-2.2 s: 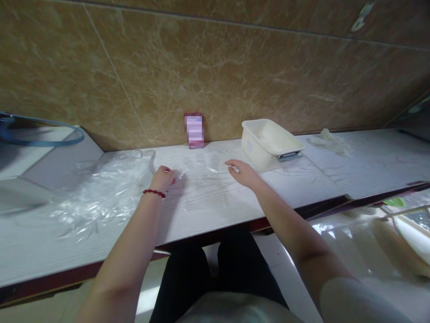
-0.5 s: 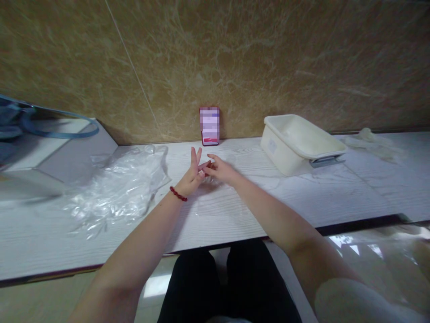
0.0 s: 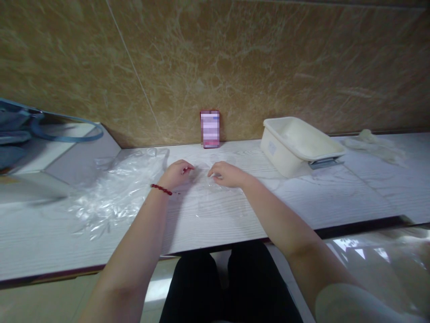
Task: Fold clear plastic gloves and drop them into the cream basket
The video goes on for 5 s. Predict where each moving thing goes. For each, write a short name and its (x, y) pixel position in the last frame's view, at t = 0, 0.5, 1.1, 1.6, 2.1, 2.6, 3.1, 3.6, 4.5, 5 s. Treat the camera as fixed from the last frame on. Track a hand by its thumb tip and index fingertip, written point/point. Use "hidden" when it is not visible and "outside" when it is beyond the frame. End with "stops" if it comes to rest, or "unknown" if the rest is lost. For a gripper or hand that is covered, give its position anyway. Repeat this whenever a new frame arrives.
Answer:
clear plastic glove: (216, 189) (216, 191) (215, 189) (215, 189) (215, 190) (215, 187) (217, 183) (223, 185) (219, 170) (218, 166)
left hand: (191, 170)/(195, 170) (195, 177)/(194, 180) (197, 176)/(202, 172) (198, 179)/(200, 173) unknown
right hand: (215, 179)/(208, 177) (213, 182)/(210, 184) (216, 176)/(211, 178) (217, 175)/(211, 178) (219, 173)/(212, 174) (226, 173)/(221, 177) (241, 164)/(238, 163) (249, 219)/(242, 211) (234, 164)/(235, 168) (226, 153)/(229, 160)

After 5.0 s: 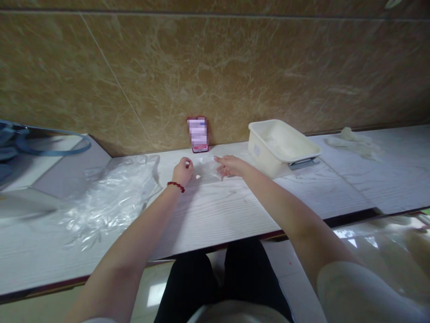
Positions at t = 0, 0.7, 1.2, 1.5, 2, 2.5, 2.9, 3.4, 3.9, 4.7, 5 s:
left hand: (192, 163)/(192, 162) (193, 163)/(187, 157) (183, 165)/(182, 162) (209, 184)/(206, 173) (209, 183)/(205, 171) (208, 182)/(206, 173) (204, 176)/(204, 168) (203, 173)/(200, 162) (199, 171)/(192, 161) (216, 186)/(211, 169) (215, 184)/(215, 172)
right hand: (213, 158)/(216, 164) (220, 170)/(221, 165) (221, 171)/(223, 166) (222, 171)/(222, 167) (223, 171)/(225, 164) (219, 167)/(220, 163) (213, 172)/(217, 162) (213, 171)/(220, 161) (228, 164)/(229, 157) (221, 179)/(219, 180) (220, 181)/(218, 179)

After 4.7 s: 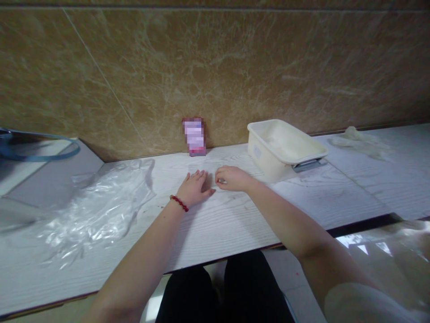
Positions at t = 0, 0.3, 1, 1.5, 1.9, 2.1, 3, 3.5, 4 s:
left hand: (214, 191)/(208, 173) (213, 189)/(213, 176) (212, 191)/(213, 179) (202, 173)/(208, 171) (197, 169)/(205, 166) (196, 174)/(203, 167) (194, 175)/(193, 173) (200, 175)/(199, 171) (205, 180)/(204, 170)
right hand: (219, 184)/(218, 185) (218, 186)/(215, 184) (218, 183)/(217, 184) (233, 154)/(226, 155) (227, 154)/(216, 169) (217, 172)/(213, 174) (222, 172)/(223, 170) (222, 170)/(221, 168) (225, 157)/(221, 162)

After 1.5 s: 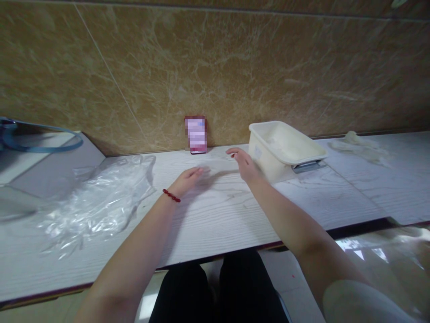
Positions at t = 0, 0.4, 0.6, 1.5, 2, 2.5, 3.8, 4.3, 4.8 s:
clear plastic glove: (216, 168) (211, 174) (209, 180) (211, 178) (213, 178) (214, 173) stops
left hand: (203, 170)/(209, 169) (198, 167)/(205, 164) (197, 171)/(204, 165) (195, 173)/(194, 170) (201, 172)/(200, 169) (206, 177)/(205, 168) (202, 164)/(197, 158) (207, 177)/(208, 167) (208, 178)/(207, 170)
right hand: (234, 153)/(227, 153) (228, 153)/(217, 167) (217, 170)/(214, 172) (222, 171)/(223, 169) (222, 168)/(222, 166) (226, 156)/(221, 160) (221, 158)/(220, 161) (222, 157)/(224, 161) (220, 163)/(221, 165)

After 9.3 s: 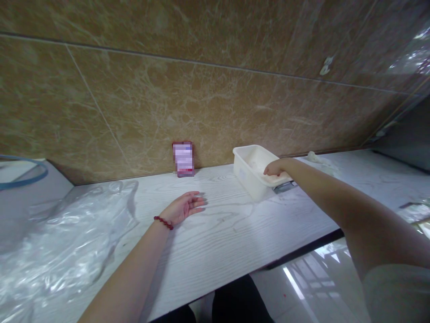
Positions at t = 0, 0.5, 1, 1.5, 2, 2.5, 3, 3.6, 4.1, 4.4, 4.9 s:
clear plastic glove: hidden hidden hidden (73, 237) (32, 224) (87, 230) (167, 225) (185, 177) (185, 192) (190, 210) (189, 215)
left hand: (195, 196)/(199, 194) (199, 201)/(201, 198) (119, 237)/(118, 227) (56, 246)/(56, 248) outside/(1, 216) (99, 214)/(112, 215) (147, 215)/(156, 204) (168, 170)/(166, 172) (166, 193)/(166, 191) (171, 228)/(174, 225) (164, 235)/(168, 227)
right hand: (268, 175)/(264, 177) (263, 177)/(255, 172) (221, 255)/(216, 254) (221, 256)/(217, 252) (224, 256)/(219, 254) (196, 225)/(198, 213) (188, 217)/(184, 225) (199, 168)/(202, 168) (205, 187)/(203, 186) (211, 206)/(207, 206) (211, 216)/(209, 211)

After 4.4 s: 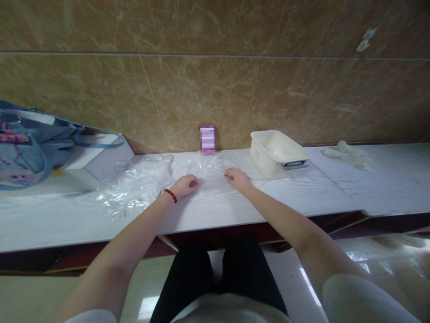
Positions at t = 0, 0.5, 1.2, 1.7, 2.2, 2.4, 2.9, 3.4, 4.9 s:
left hand: (196, 186)/(199, 185) (192, 189)/(195, 186) (200, 201)/(201, 194) (216, 186)/(217, 181) (223, 193)/(224, 183) (223, 191)/(224, 183) (214, 166)/(212, 169) (212, 178)/(210, 173) (178, 170)/(179, 168)
right hand: (227, 176)/(223, 176) (226, 183)/(225, 179) (227, 192)/(224, 189) (229, 173)/(229, 173) (231, 169)/(231, 171) (230, 166)/(230, 166) (222, 174)/(220, 163) (229, 182)/(220, 173) (223, 185)/(219, 178)

